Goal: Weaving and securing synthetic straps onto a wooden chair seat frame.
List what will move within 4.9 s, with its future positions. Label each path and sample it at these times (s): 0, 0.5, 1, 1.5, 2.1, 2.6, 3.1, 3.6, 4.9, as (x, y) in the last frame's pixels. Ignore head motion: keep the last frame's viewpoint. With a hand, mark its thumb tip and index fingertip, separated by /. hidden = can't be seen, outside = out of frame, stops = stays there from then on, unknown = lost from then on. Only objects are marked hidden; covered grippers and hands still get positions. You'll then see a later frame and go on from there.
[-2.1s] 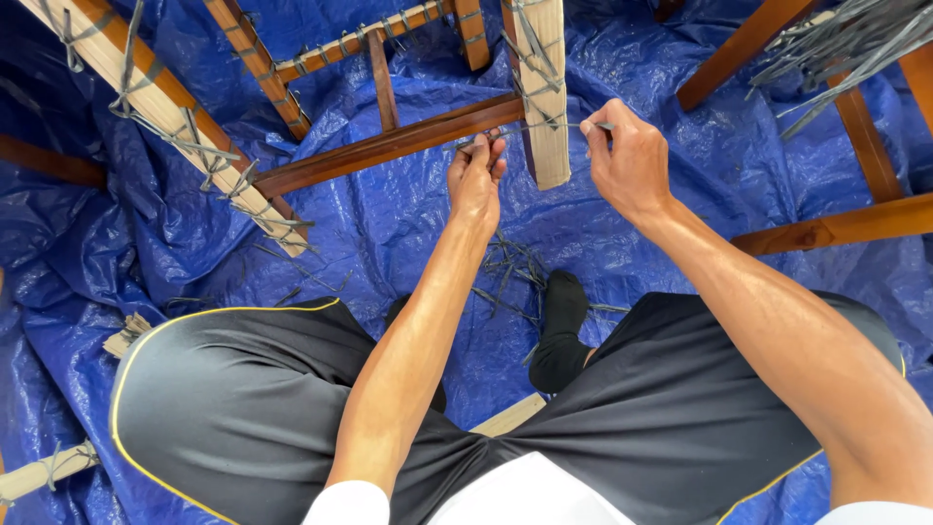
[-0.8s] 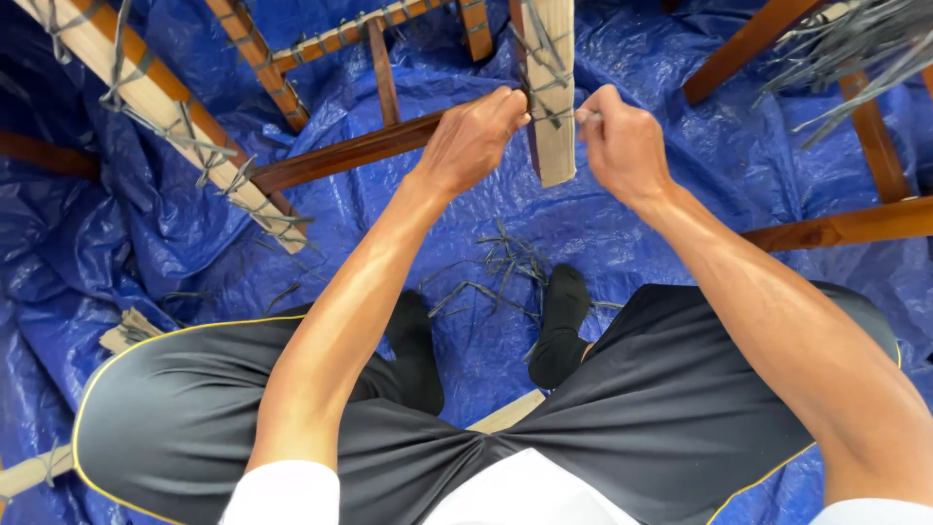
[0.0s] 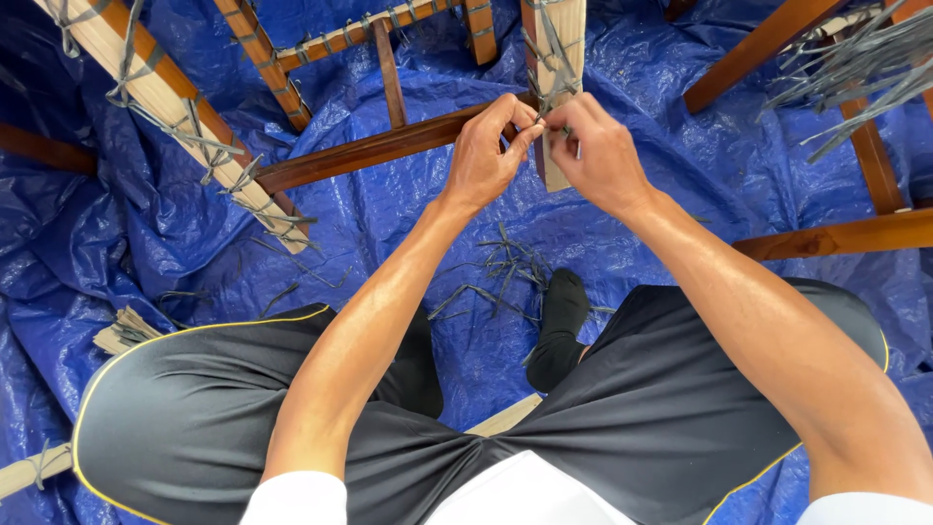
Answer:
grey synthetic strap: (545, 125) (542, 129) (542, 117) (538, 125) (541, 129) (541, 130) (547, 126) (546, 130) (567, 115)
left hand: (543, 128)/(526, 130) (520, 143)/(505, 142) (536, 104)/(533, 103) (532, 132)/(539, 115) (536, 130)/(538, 116) (539, 138)/(542, 122) (538, 133)/(528, 126) (533, 130)/(541, 114) (465, 282)/(465, 274)
right hand: (554, 130)/(558, 119) (549, 120)/(551, 121) (544, 132)/(546, 127) (551, 134)/(546, 128) (553, 129)/(549, 119) (549, 132)/(548, 125) (551, 130)/(553, 120) (551, 129)/(555, 122) (728, 172)/(743, 157)

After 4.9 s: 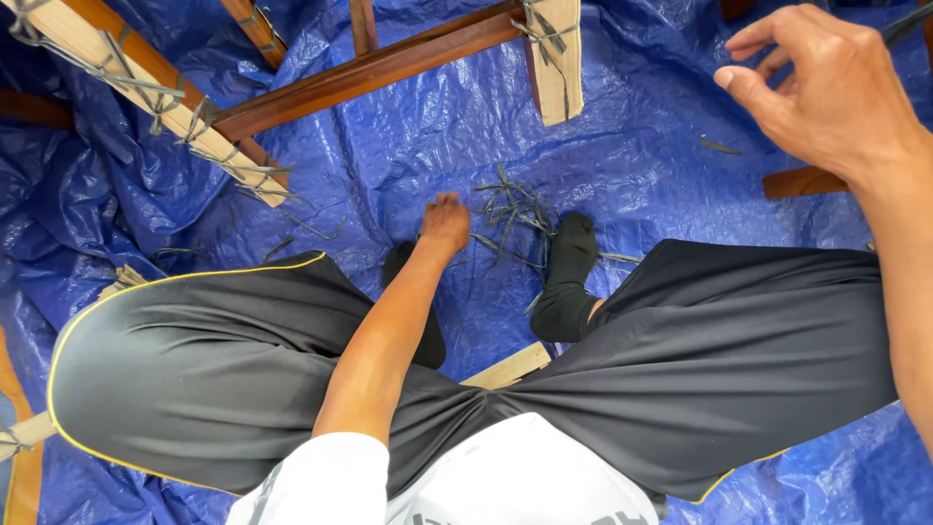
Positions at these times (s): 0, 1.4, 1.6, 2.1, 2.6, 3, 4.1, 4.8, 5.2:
grey synthetic strap: (478, 238) (458, 212) (468, 228) (557, 156) outside (598, 31) (524, 47) (537, 62) (528, 68)
left hand: (464, 227)/(464, 219) (460, 249)/(460, 233) (458, 237)/(454, 224) (547, 166)/(551, 170) (509, 111)/(508, 107) (517, 63)/(509, 35) (509, 68)/(507, 73) (524, 89)/(516, 97) (540, 104)/(531, 105)
right hand: (726, 79)/(746, 59) (670, 77)/(681, 57) (660, 78)/(667, 58) (585, 148)/(558, 133) outside/(716, 24) (618, 24)/(610, 26) (594, 69)/(599, 68) (564, 75)/(572, 69) (545, 76)/(555, 61)

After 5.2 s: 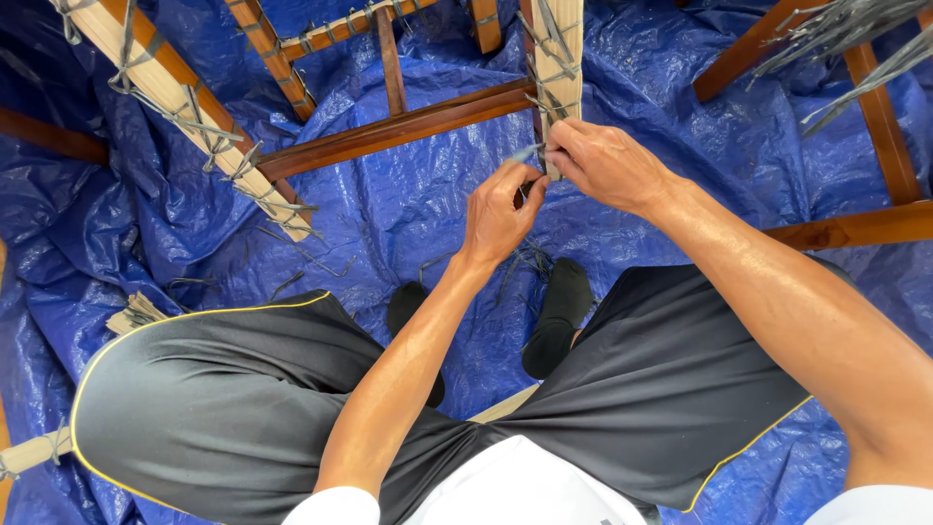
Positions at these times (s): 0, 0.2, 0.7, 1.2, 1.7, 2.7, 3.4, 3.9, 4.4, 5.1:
grey synthetic strap: (536, 152) (545, 148) (542, 150) (550, 148) (550, 150) (555, 155) (561, 151) (561, 139) (557, 137) (562, 146)
left hand: (545, 180)/(537, 181) (554, 183)/(545, 183) (532, 142)/(532, 151) (543, 148)/(537, 152) (536, 144)/(542, 147) (551, 156)/(554, 133) (554, 144)/(556, 162) (515, 130)/(511, 135) (514, 127)/(508, 132) (553, 138)/(540, 131)
right hand: (551, 158)/(560, 146) (551, 153)/(551, 138) (548, 165)/(557, 162) (565, 160)/(558, 150) (569, 159)/(568, 149) (566, 158)/(568, 146) (562, 160)/(574, 152) (583, 151)/(601, 151) (568, 153)/(582, 140) (570, 143)/(581, 145)

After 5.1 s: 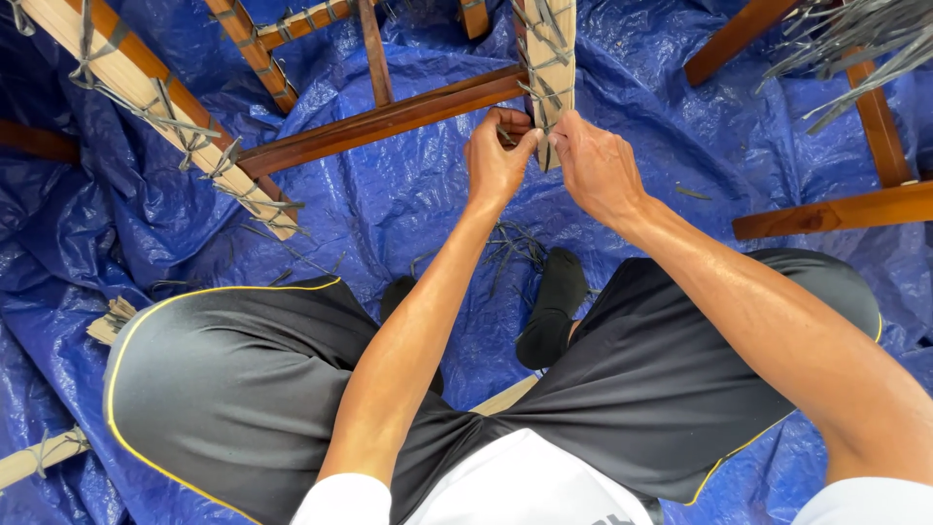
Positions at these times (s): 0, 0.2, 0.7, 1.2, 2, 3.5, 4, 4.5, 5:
left hand: (538, 129)/(525, 122) (537, 131)/(529, 124) (534, 130)/(535, 136) (536, 136)/(539, 139) (535, 135)/(543, 144) (530, 131)/(533, 150) (537, 137)/(532, 128) (539, 142)/(531, 141) (510, 145)/(503, 142)
right hand: (555, 134)/(566, 136) (553, 137)/(562, 137) (546, 150)/(550, 156) (552, 147)/(565, 139) (552, 134)/(553, 127) (543, 141)/(544, 130) (544, 129)/(546, 126) (537, 127)/(544, 132) (579, 115)/(591, 115)

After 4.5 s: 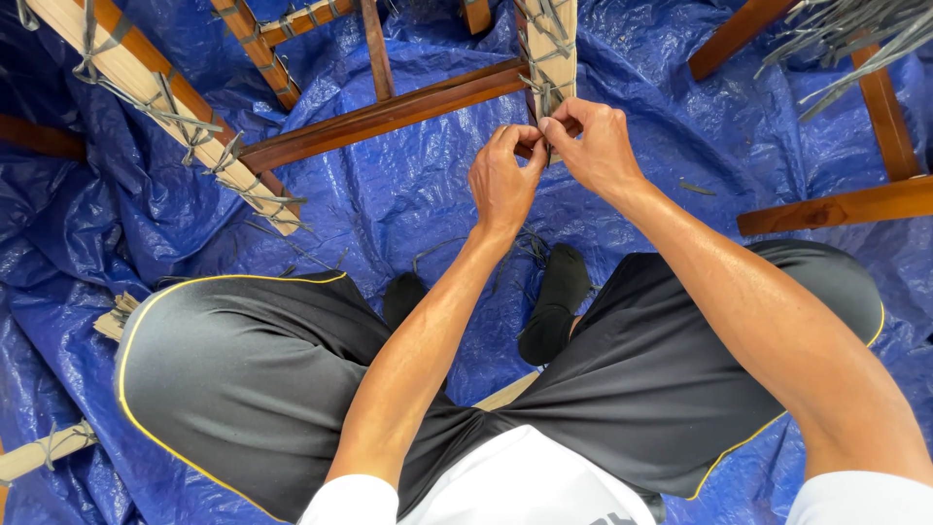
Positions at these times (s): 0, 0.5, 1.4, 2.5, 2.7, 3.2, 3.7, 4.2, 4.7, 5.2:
grey synthetic strap: (542, 131) (549, 126) (568, 116) stops
grey synthetic strap: hidden hidden (484, 240) (582, 230) (593, 226) (607, 183) (743, 48) (584, 116) (582, 117) (541, 134)
left hand: (543, 139)/(535, 138) (513, 142)/(507, 140) (488, 253)/(486, 242) (607, 240)/(610, 240) (592, 231)/(598, 224) (549, 213)/(552, 208) (499, 178)/(498, 177) (536, 126)/(546, 93) (537, 133)/(552, 128) (531, 128)/(530, 138)
right hand: (541, 124)/(547, 128) (583, 111)/(595, 111) (802, 154)/(807, 151) (607, 221)/(609, 211) (621, 210)/(627, 228) (685, 150)/(679, 180) (765, 68)/(751, 86) (588, 106)/(589, 109) (588, 104)/(584, 104) (615, 138)/(622, 141)

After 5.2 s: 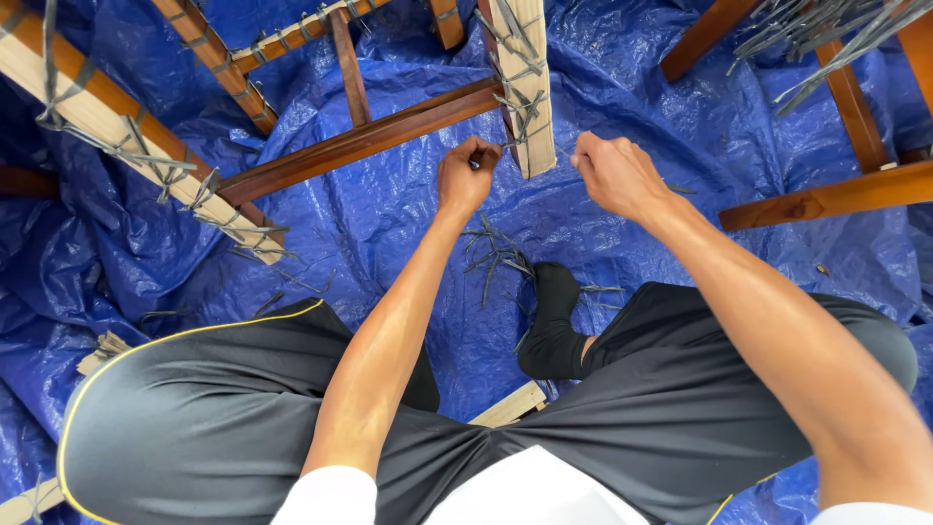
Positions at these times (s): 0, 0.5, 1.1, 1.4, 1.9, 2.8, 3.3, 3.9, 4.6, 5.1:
grey synthetic strap: (510, 147) (528, 175) (520, 176) (535, 168) (532, 170) (637, 98) (560, 140) (517, 150) (520, 172) (518, 174)
left hand: (496, 146)/(496, 155) (507, 182)/(498, 186) (503, 188)/(498, 190) (514, 185)/(505, 170) (539, 174)/(533, 163) (472, 162)/(479, 159) (501, 138)/(509, 110) (498, 146)/(498, 145) (490, 184)/(488, 184) (494, 199)/(491, 199)
right hand: (577, 154)/(584, 156) (544, 198)/(552, 191) (525, 186)/(532, 182) (553, 148)/(559, 153) (539, 165)/(547, 165) (632, 106)/(616, 122) (558, 135)/(550, 131) (566, 144)/(569, 144) (547, 191)/(555, 183) (527, 177)/(533, 170)

